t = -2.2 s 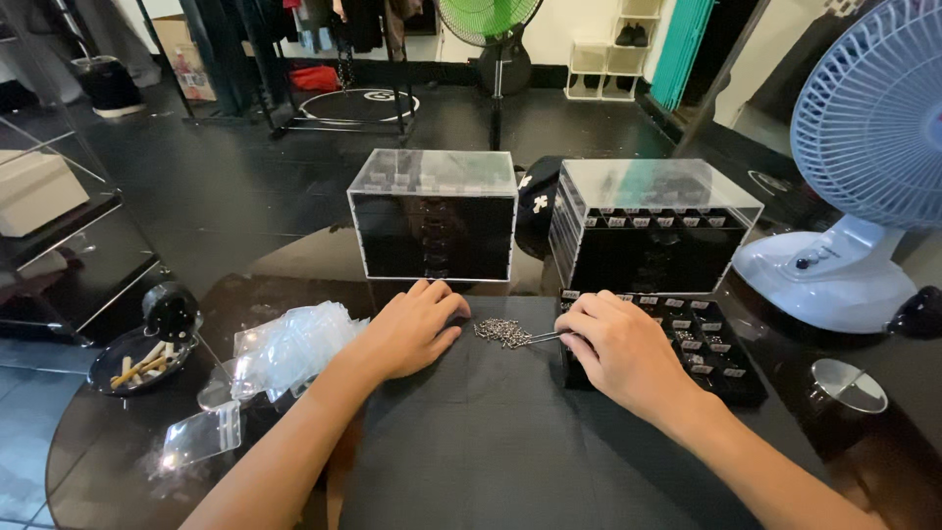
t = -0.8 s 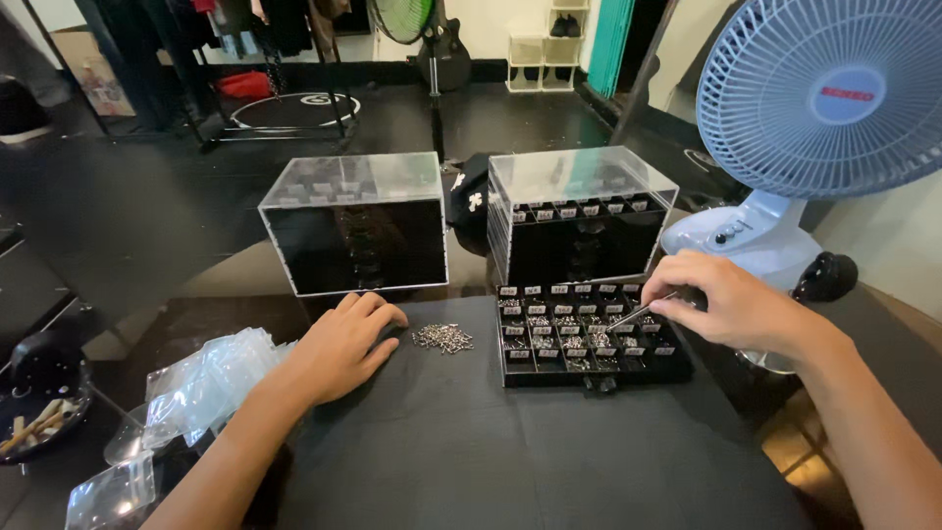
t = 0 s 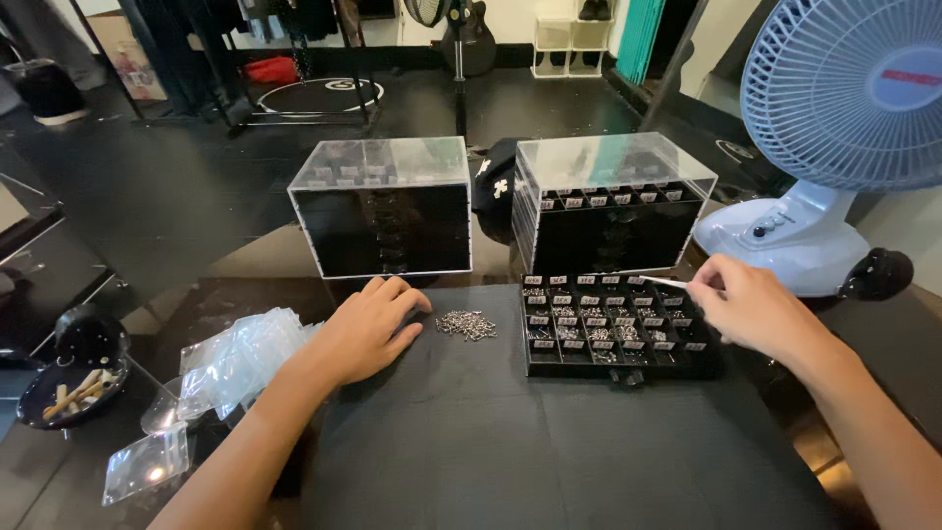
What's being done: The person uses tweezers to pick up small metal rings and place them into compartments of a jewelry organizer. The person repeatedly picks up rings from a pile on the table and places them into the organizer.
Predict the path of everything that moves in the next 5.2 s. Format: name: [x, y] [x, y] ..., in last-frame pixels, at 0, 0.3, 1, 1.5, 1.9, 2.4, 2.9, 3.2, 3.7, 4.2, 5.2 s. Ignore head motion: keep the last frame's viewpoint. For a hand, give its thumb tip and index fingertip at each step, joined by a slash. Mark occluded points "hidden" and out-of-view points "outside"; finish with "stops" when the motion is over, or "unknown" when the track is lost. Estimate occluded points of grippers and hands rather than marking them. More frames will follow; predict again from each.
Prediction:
metal tweezers: [673, 283] [669, 273] [519, 320] [522, 320] [541, 300] [657, 314] [579, 282] [522, 320] [517, 330] [520, 322] [583, 281]
right hand: [696, 287]/[697, 302] [695, 280]/[695, 291] [538, 320]/[533, 321] [540, 321]/[538, 321] [557, 304]/[558, 298] [674, 309]/[673, 316] [601, 287]/[595, 281] [535, 326]/[538, 325] [526, 335]/[529, 337] [534, 324]/[535, 325] [607, 282]/[604, 279]

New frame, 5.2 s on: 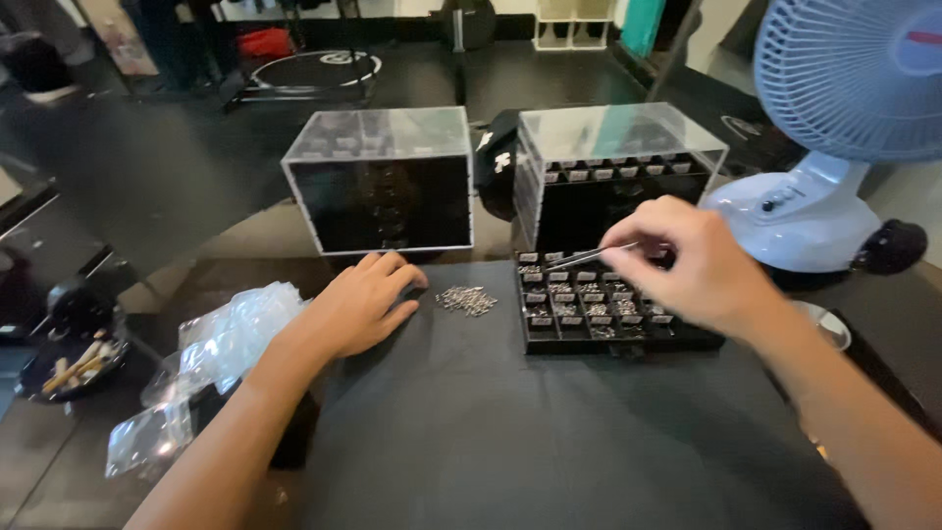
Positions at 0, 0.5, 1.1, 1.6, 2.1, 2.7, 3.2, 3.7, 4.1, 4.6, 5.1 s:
metal tweezers: [586, 256] [515, 297] [513, 299] [645, 278] [615, 262] [506, 302] [504, 308] [527, 298] [658, 284] [550, 277] [512, 293]
right hand: [610, 257]/[607, 253] [530, 301]/[523, 300] [530, 300]/[524, 300] [672, 268]/[668, 274] [634, 262]/[631, 262] [519, 310]/[517, 308] [519, 311]/[516, 312] [543, 296]/[541, 297] [677, 284]/[672, 289] [568, 284]/[567, 279] [527, 298]/[522, 294]

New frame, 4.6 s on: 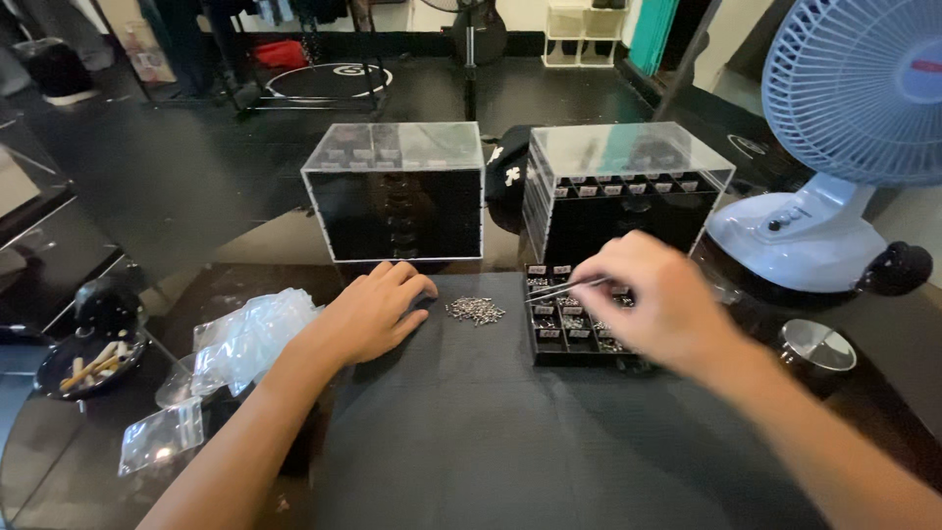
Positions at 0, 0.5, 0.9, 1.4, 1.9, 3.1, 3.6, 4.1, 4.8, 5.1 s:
metal tweezers: [561, 287] [522, 302] [523, 302] [566, 276] [665, 311] [528, 298] [619, 267] [661, 298] [524, 299] [523, 301]
right hand: [579, 295]/[578, 289] [537, 307]/[532, 304] [539, 302]/[535, 305] [586, 275]/[580, 270] [681, 309]/[675, 310] [539, 298]/[537, 299] [640, 270]/[635, 265] [678, 300]/[669, 304] [545, 299]/[538, 296] [541, 301]/[536, 300]

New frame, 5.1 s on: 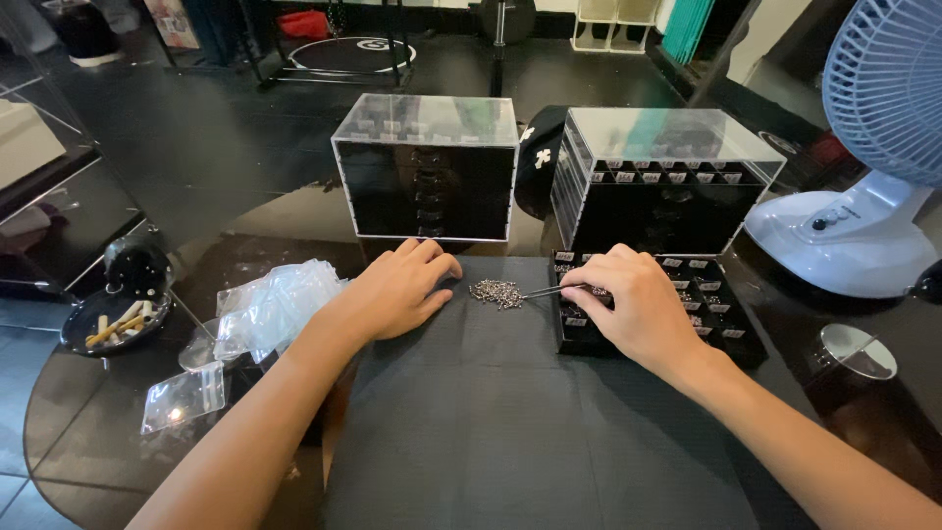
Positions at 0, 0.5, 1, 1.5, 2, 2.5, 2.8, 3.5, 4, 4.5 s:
metal tweezers: [552, 290] [578, 281] [702, 314] [561, 294] [552, 300] [650, 260] [704, 311] [567, 292] [547, 302] [556, 300]
right hand: [571, 291]/[566, 289] [598, 278]/[597, 280] [725, 307]/[712, 309] [578, 300]/[576, 298] [571, 302]/[567, 304] [676, 264]/[668, 257] [720, 308]/[712, 311] [585, 295]/[579, 293] [568, 304]/[564, 304] [574, 297]/[566, 299]

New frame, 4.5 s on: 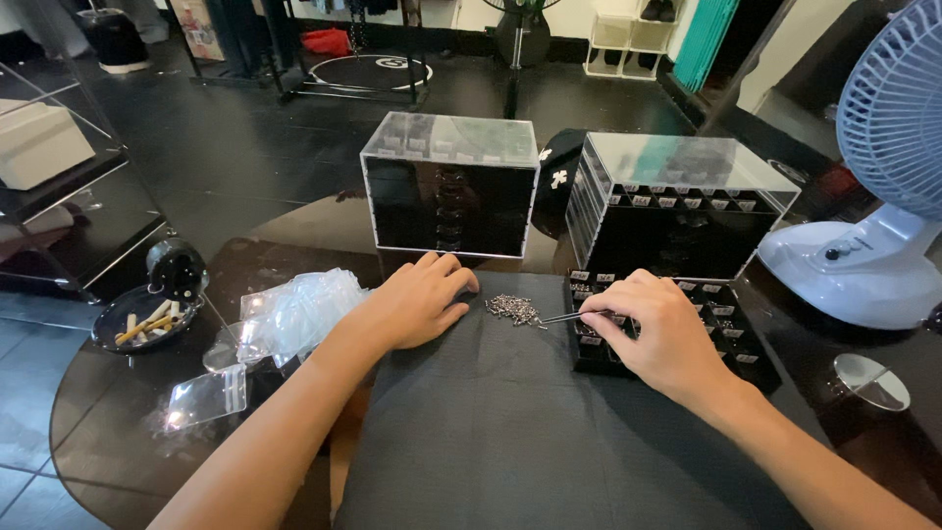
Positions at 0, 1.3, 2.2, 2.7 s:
metal tweezers: [574, 315] [641, 285] [571, 314] [729, 319]
right hand: [593, 313]/[585, 314] [665, 292]/[656, 284] [595, 313]/[589, 315] [757, 318]/[742, 316]

